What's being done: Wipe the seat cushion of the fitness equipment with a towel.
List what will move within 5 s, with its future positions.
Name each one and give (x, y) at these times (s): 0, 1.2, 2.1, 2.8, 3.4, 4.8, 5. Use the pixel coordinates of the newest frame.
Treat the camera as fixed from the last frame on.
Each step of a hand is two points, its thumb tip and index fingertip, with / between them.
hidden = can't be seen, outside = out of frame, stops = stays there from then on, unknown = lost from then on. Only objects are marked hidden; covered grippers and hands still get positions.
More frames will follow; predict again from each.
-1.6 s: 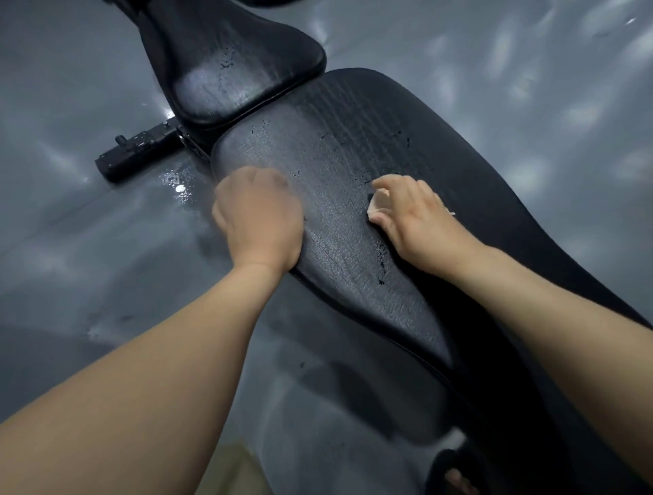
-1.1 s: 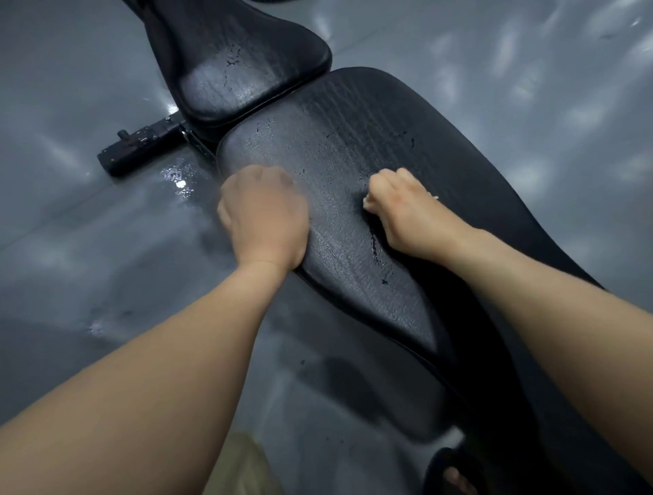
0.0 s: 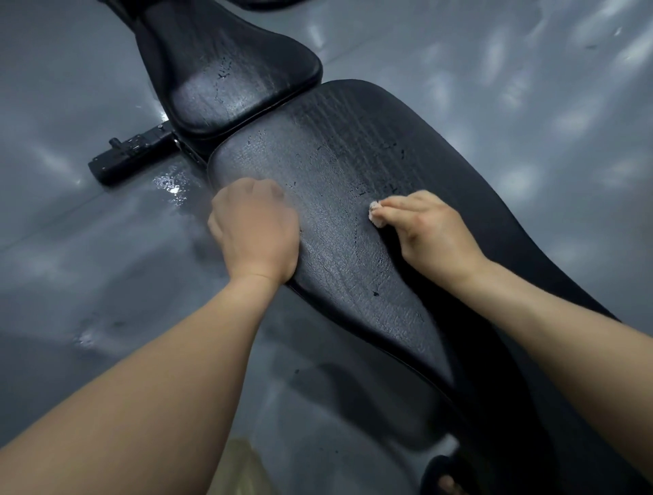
small whitish towel: (377, 212) (372, 216) (352, 201) (335, 232) (403, 220) (436, 228) (437, 184)
left hand: (279, 208)/(276, 195) (279, 209)/(276, 196) (279, 210)/(277, 196) (275, 209)/(277, 196) (282, 209)/(277, 197) (352, 205)/(343, 187) (353, 205)/(344, 187)
right hand: (384, 217)/(376, 218) (374, 220)/(382, 217) (351, 199)/(369, 207) (340, 233)/(346, 232) (407, 229)/(416, 222) (447, 241)/(439, 229) (447, 191)/(442, 182)

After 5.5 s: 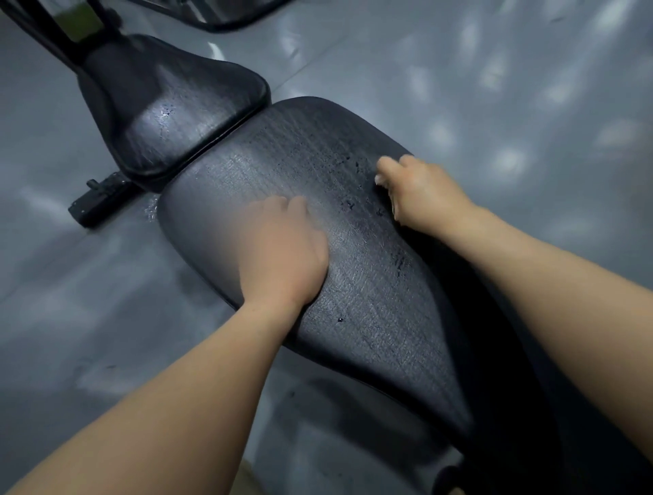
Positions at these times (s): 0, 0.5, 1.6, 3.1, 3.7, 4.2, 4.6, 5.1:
small whitish towel: (381, 181) (378, 172) (451, 250) (456, 282) (416, 246) (402, 238) (403, 228) (377, 224)
left hand: (306, 230)/(296, 210) (308, 230)/(297, 212) (329, 238)/(304, 221) stops
right hand: (390, 191)/(382, 180) (391, 180)/(380, 170) (450, 238)/(470, 248) (448, 255)/(461, 255) (423, 262)/(418, 240) (409, 256)/(401, 235) (412, 240)/(403, 222) (397, 238)/(375, 222)

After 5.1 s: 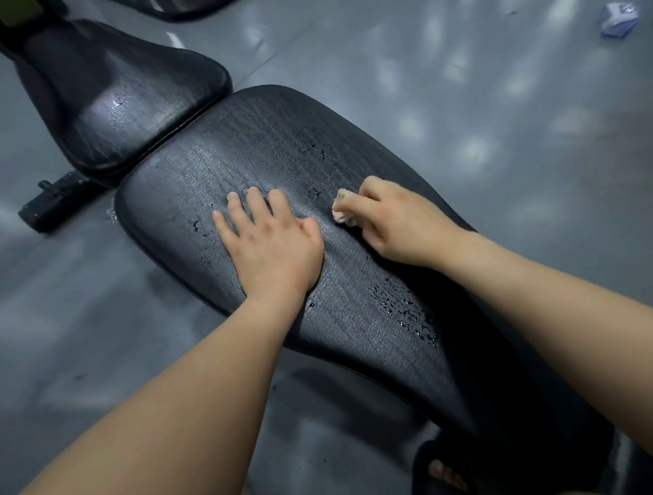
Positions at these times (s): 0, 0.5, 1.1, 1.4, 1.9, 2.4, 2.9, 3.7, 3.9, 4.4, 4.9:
small whitish towel: (343, 207) (375, 200) (382, 258) (395, 264) (426, 291) (444, 317) (451, 251) (498, 266) (566, 307) (535, 372) (533, 388)
left hand: (297, 223)/(272, 209) (295, 224)/(273, 210) (295, 223)/(270, 210) (294, 224)/(269, 211) (296, 223)/(268, 209) (334, 229)/(314, 210) (412, 259)/(407, 230) (453, 273)/(446, 241) (457, 275)/(448, 241) stops
right hand: (362, 220)/(341, 206) (381, 210)/(384, 197) (388, 269)/(385, 260) (397, 278)/(388, 264) (428, 304)/(419, 284) (459, 342)/(440, 318) (458, 271)/(444, 241) (500, 264)/(516, 269) (572, 305)/(597, 317) (551, 359)/(570, 376) (552, 369)/(571, 392)

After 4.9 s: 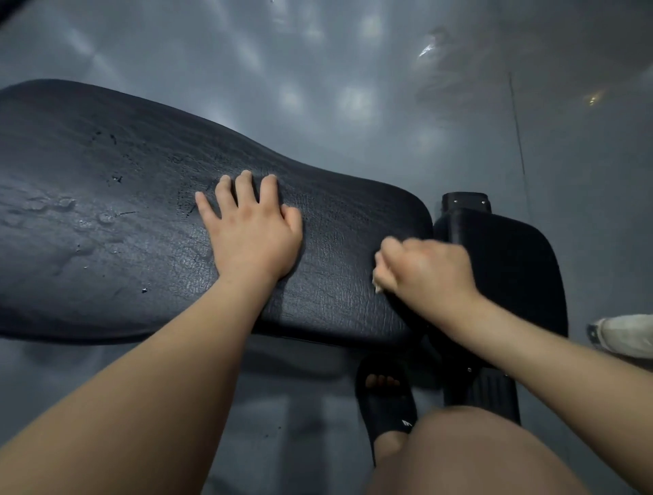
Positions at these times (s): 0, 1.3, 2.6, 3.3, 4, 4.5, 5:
small whitish towel: (379, 275) (407, 266) (381, 207) (347, 203) (316, 214) (317, 210) (316, 284)
left hand: (283, 207)/(268, 183) (317, 230)/(303, 201) (312, 230)/(299, 204) (275, 246)/(268, 217) (266, 248)/(266, 222) (255, 251)/(262, 225) (256, 249)/(261, 226)
right hand: (386, 252)/(406, 264) (406, 256)/(423, 258) (388, 212)/(383, 196) (353, 202)/(354, 188) (327, 220)/(332, 217) (328, 212)/(328, 208) (327, 291)/(326, 287)

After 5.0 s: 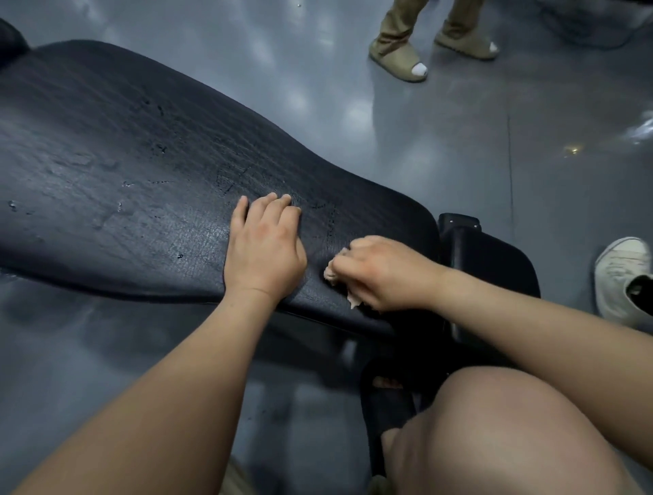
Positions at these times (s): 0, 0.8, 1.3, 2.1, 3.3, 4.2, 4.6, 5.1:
small whitish towel: (338, 274) (370, 302) (300, 238) (414, 274) (493, 275) (481, 275) (468, 248) (452, 246)
left hand: (290, 234)/(292, 215) (287, 249)/(290, 220) (243, 252)/(230, 223) (386, 256)/(389, 224) stops
right hand: (348, 280)/(347, 277) (383, 307)/(366, 302) (311, 243)/(296, 237) (433, 289)/(415, 272) (495, 274)/(501, 259) (485, 278)/(486, 286) (468, 250)/(469, 225) (454, 244)/(458, 220)

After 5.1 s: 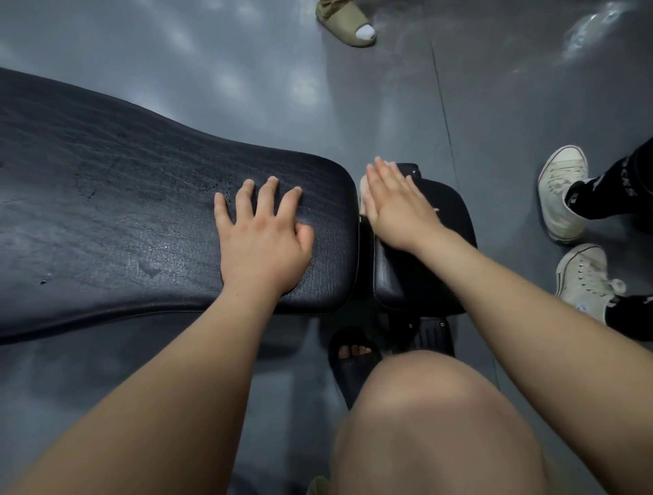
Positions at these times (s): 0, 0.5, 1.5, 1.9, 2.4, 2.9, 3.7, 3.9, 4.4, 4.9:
small whitish towel: (371, 195) (375, 196) (417, 212) (436, 224) (459, 243) (435, 242) (387, 274) (380, 267) (438, 221) (401, 205)
left hand: (298, 222)/(292, 187) (297, 223)/(291, 189) (323, 219)/(295, 193) stops
right hand: (370, 192)/(374, 166) (377, 197)/(380, 170) (417, 217)/(419, 192) (433, 231)/(438, 206) (461, 247)/(471, 225) (435, 250)/(441, 223) (386, 296)/(381, 254) (377, 292)/(381, 249) (438, 231)/(442, 203) (399, 212)/(405, 186)

